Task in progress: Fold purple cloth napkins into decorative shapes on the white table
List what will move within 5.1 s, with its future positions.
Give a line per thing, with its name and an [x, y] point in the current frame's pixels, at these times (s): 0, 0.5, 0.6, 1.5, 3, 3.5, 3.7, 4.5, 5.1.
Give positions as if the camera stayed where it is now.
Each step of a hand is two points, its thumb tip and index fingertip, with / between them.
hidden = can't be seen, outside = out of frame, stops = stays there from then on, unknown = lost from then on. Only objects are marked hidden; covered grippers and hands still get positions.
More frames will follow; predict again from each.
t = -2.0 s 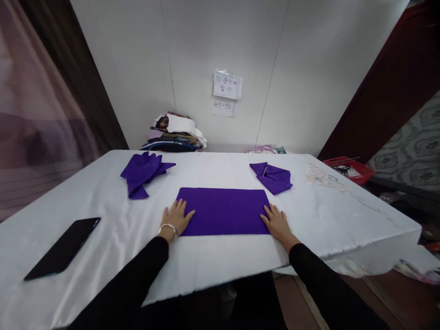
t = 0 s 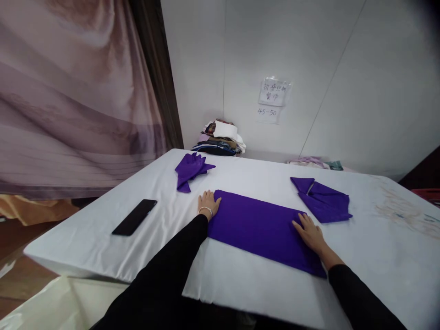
purple cloth napkin: [258, 226] [258, 226] [258, 226] [258, 226] [258, 226] [255, 224] [254, 224] [238, 224] [263, 220]
left hand: [220, 198]/[214, 193] [218, 194]/[216, 195] [218, 194]/[217, 195] [240, 207]/[237, 198] [212, 213]/[207, 202] [212, 211]/[206, 203] [208, 211]/[204, 204] [211, 203]/[206, 190] [273, 228]/[273, 218]
right hand: [295, 223]/[297, 215] [293, 229]/[295, 220] [294, 229]/[295, 220] [257, 227]/[261, 215] [305, 248]/[308, 236] [281, 249]/[284, 236] [275, 252]/[277, 237] [236, 250]/[237, 227] [293, 227]/[280, 221]

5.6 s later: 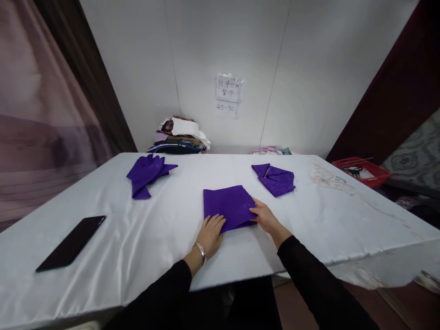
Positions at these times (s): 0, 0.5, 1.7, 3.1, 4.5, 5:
left hand: [220, 232]/[226, 220] [223, 230]/[225, 221] [218, 232]/[220, 221] [218, 235]/[222, 227] [253, 244]/[249, 223] [241, 247]/[232, 224]
right hand: [250, 213]/[245, 200] [250, 210]/[251, 197] [247, 206]/[250, 194] [261, 220]/[256, 212] [259, 232]/[255, 224] [260, 233]/[256, 225]

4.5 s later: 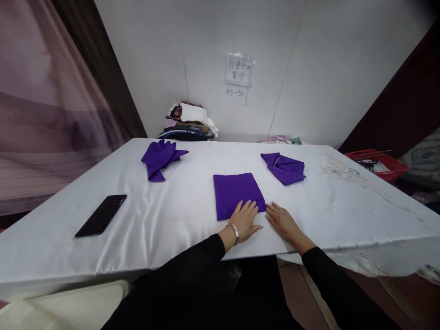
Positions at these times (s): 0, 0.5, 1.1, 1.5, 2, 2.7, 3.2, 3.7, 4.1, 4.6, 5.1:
left hand: [262, 226]/[259, 207] [250, 229]/[241, 208] unknown
right hand: [267, 216]/[263, 209] [268, 218]/[265, 210] [242, 216]/[240, 202] [212, 202]/[214, 192] [206, 184]/[211, 176] [199, 197]/[201, 185] [196, 181]/[200, 173] [214, 192]/[217, 182] [226, 210]/[228, 196] [261, 197]/[265, 188] [236, 215]/[235, 200]

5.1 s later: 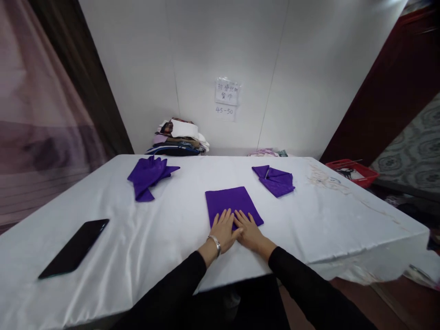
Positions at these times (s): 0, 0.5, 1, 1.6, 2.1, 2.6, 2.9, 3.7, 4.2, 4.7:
left hand: [240, 228]/[233, 213] [226, 204]/[217, 195] [216, 189]/[209, 184] [231, 216]/[221, 204] unknown
right hand: [233, 232]/[231, 216] [230, 235]/[231, 217] [230, 235]/[231, 217] [230, 234]/[231, 216] [252, 224]/[255, 210] [232, 199]/[234, 190] [216, 202]/[216, 192] [217, 224]/[219, 209] [225, 224]/[220, 213] [267, 214]/[269, 207]

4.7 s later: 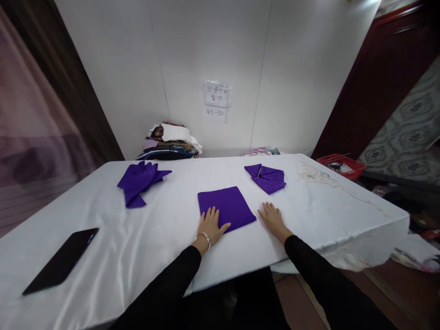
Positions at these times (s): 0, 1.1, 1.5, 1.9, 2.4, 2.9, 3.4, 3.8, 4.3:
purple cloth napkin: [224, 208] [212, 211] [210, 214] [208, 218] [203, 223] [201, 224] [201, 220] stops
left hand: [230, 225]/[219, 211] [200, 236]/[209, 226] [193, 240]/[202, 236] [181, 247]/[193, 234] [191, 255]/[195, 254] [182, 257]/[182, 257] [175, 253]/[180, 252] [172, 251]/[176, 238] [167, 255]/[173, 250]
right hand: [259, 211]/[261, 204] [224, 238]/[216, 237] [227, 231]/[219, 227] [238, 230]/[229, 228] [222, 223]/[219, 222] [202, 211]/[203, 211] [201, 208]/[199, 203] stops

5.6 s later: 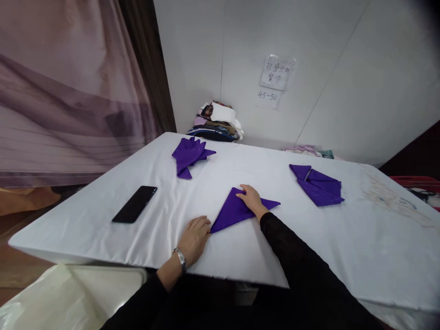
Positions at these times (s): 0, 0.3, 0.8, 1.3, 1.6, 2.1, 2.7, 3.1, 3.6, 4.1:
left hand: [208, 232]/[211, 235] [224, 220]/[225, 216] [250, 212]/[238, 195] [245, 210]/[237, 196] unknown
right hand: [238, 194]/[239, 186] [237, 193]/[239, 186] [240, 190]/[239, 184] [243, 214]/[243, 197] [255, 201]/[255, 189] [259, 195]/[260, 185] [234, 204]/[234, 192] [234, 205]/[234, 192] unknown

